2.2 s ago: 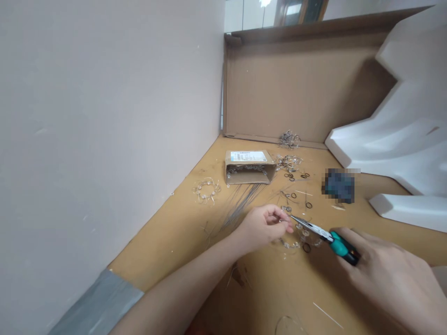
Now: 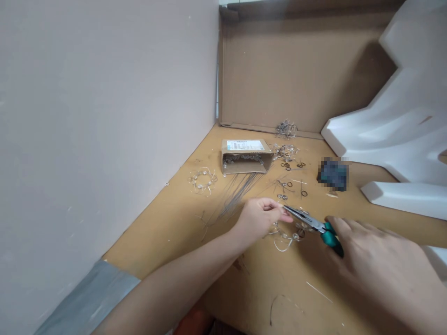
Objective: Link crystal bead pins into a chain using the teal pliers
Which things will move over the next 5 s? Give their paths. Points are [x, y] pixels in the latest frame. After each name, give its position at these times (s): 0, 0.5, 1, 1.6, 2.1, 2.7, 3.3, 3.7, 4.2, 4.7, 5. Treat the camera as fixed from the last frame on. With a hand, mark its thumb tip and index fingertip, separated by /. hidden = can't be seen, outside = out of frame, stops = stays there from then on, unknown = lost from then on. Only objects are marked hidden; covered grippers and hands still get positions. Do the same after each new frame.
teal-handled needle-nose pliers: [324, 230] [327, 229] [326, 227] [333, 233] [326, 224] [317, 219] stops
crystal bead and pin chain: [286, 234] [287, 234] [284, 233] [281, 226] [280, 231] [285, 221] [301, 211] [300, 216] [304, 216] stops
left hand: [285, 211]/[284, 213] [288, 211]/[286, 214] [286, 211]/[285, 213] [285, 203]/[278, 208] [288, 204]/[278, 211] [278, 194]/[282, 200] [285, 213]/[284, 205] [291, 215]/[283, 212] [285, 201]/[276, 201] [288, 202]/[276, 202] [293, 214]/[284, 214]
right hand: [335, 236]/[341, 244] [346, 237]/[346, 246] [340, 237]/[338, 235] [336, 240]/[332, 230] [313, 223]/[310, 213] [306, 211]/[298, 210] [321, 204]/[314, 202] [321, 206]/[311, 204] [325, 203]/[315, 201] [328, 202]/[321, 197] [328, 202]/[319, 199]

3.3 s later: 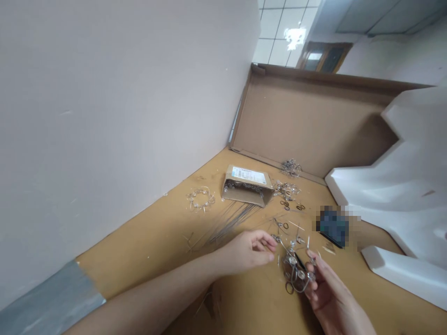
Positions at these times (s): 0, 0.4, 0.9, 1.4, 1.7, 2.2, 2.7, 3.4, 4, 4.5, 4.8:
crystal bead and pin chain: [295, 262] [293, 267] [297, 269] [297, 267] [299, 267] [297, 270] [298, 268] [297, 270] [297, 271] [298, 273] [300, 273]
left hand: [277, 259]/[277, 249] [283, 264]/[275, 258] [279, 246]/[270, 243] [281, 249]/[270, 244] [285, 263]/[276, 260] [286, 258]/[282, 270] [285, 260]/[285, 262] [280, 263]/[289, 268] [274, 266]/[286, 267] [281, 264]/[290, 272] [282, 256]/[286, 267]
right hand: [317, 259]/[309, 255] [316, 262]/[306, 256] [321, 259]/[311, 254] [325, 260]/[318, 251] [324, 260]/[316, 252] [318, 259]/[312, 251] [321, 260]/[315, 254] [320, 262]/[312, 256] [321, 262]/[312, 255] [318, 260]/[311, 253] [323, 261]/[317, 253]

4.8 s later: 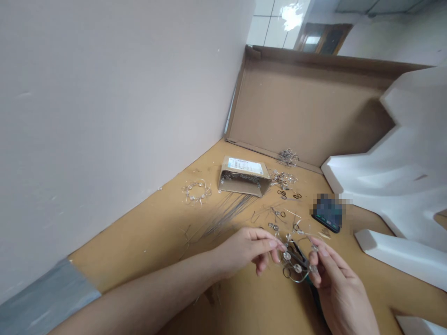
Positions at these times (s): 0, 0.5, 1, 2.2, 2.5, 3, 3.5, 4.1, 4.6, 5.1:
teal-handled needle-nose pliers: [307, 274] [307, 274] [307, 274] [307, 274] [307, 274] [307, 274] [307, 274] [307, 274] [307, 274] [319, 279]
crystal bead and pin chain: [296, 259] [294, 260] [298, 263] [291, 259] [283, 265] [285, 268] [286, 267] [283, 266] [281, 265] [281, 263]
left hand: [278, 244]/[282, 253] [285, 256]/[287, 264] [284, 257]/[290, 264] [283, 248]/[278, 251] [285, 258]/[277, 263] [289, 261]/[279, 264] [288, 255]/[278, 258] [276, 245]/[272, 249] [277, 248]/[273, 248] [279, 247]/[275, 246]
right hand: [318, 246]/[312, 239] [312, 248]/[306, 241] [317, 246]/[310, 240] [310, 250]/[303, 243] [294, 261]/[286, 264] [294, 254]/[296, 273] [299, 254]/[292, 264] [300, 256]/[295, 276] [288, 264]/[280, 257] [327, 288]/[326, 273]

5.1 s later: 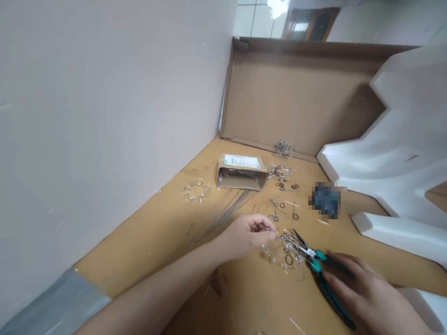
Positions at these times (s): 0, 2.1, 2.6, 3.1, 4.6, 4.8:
teal-handled needle-nose pliers: [318, 262] hidden [333, 289] [338, 269] [352, 268] [352, 268]
crystal bead and pin chain: [282, 251] [281, 271] [283, 263] [278, 256] [285, 255] [286, 246]
left hand: [279, 237]/[275, 236] [279, 255]/[278, 251] [276, 255]/[276, 251] [273, 229]/[269, 236] [269, 241]/[285, 231] [271, 241]/[285, 228]

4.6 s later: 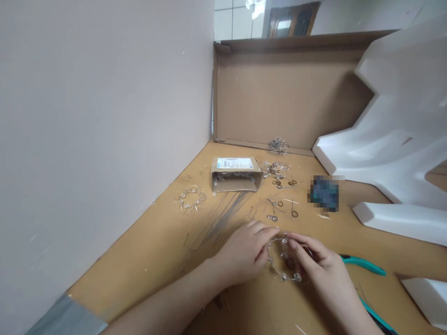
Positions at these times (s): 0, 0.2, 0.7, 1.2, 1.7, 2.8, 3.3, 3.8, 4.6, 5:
crystal bead and pin chain: [285, 258] [285, 247] [284, 243] [287, 248] [284, 263] [272, 274] [273, 273] [295, 252] [292, 246] [294, 246]
left hand: [267, 244]/[283, 232] [269, 244]/[283, 229] [274, 240]/[278, 225] [280, 254]/[276, 233] [294, 267]/[288, 257] [276, 244]/[267, 248] [277, 248]/[271, 252] [283, 262]/[284, 233] [290, 255]/[279, 242] [288, 257]/[275, 231]
right hand: [290, 239]/[287, 236] [295, 239]/[290, 227] [298, 248]/[297, 220] [276, 261]/[288, 219] [281, 268]/[273, 234] [300, 294]/[275, 250] [286, 277]/[264, 251] [299, 244]/[293, 232] [305, 245]/[300, 229] [302, 246]/[300, 233]

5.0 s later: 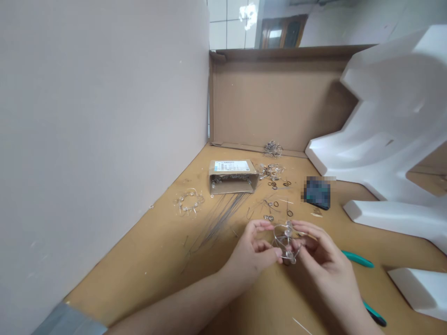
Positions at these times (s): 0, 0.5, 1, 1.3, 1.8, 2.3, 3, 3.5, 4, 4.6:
crystal bead and pin chain: [288, 243] [285, 244] [285, 249] [283, 248] [287, 249] [287, 249] [284, 247] [289, 248] [278, 251] [283, 252]
left hand: [284, 253]/[271, 230] [287, 251]/[278, 243] [276, 242]/[279, 252] [276, 243]/[281, 236] [282, 254]/[283, 223] [280, 251]/[278, 220] [279, 249]/[276, 217] [281, 258]/[275, 217] [275, 253]/[276, 231] [266, 233]/[266, 219]
right hand: [296, 242]/[294, 230] [293, 244]/[291, 231] [297, 251]/[290, 240] [296, 250]/[289, 240] [298, 253]/[293, 241] [297, 255]/[296, 239] [293, 249]/[292, 234] [299, 249]/[296, 235] [291, 253]/[280, 235] [303, 242]/[298, 233]

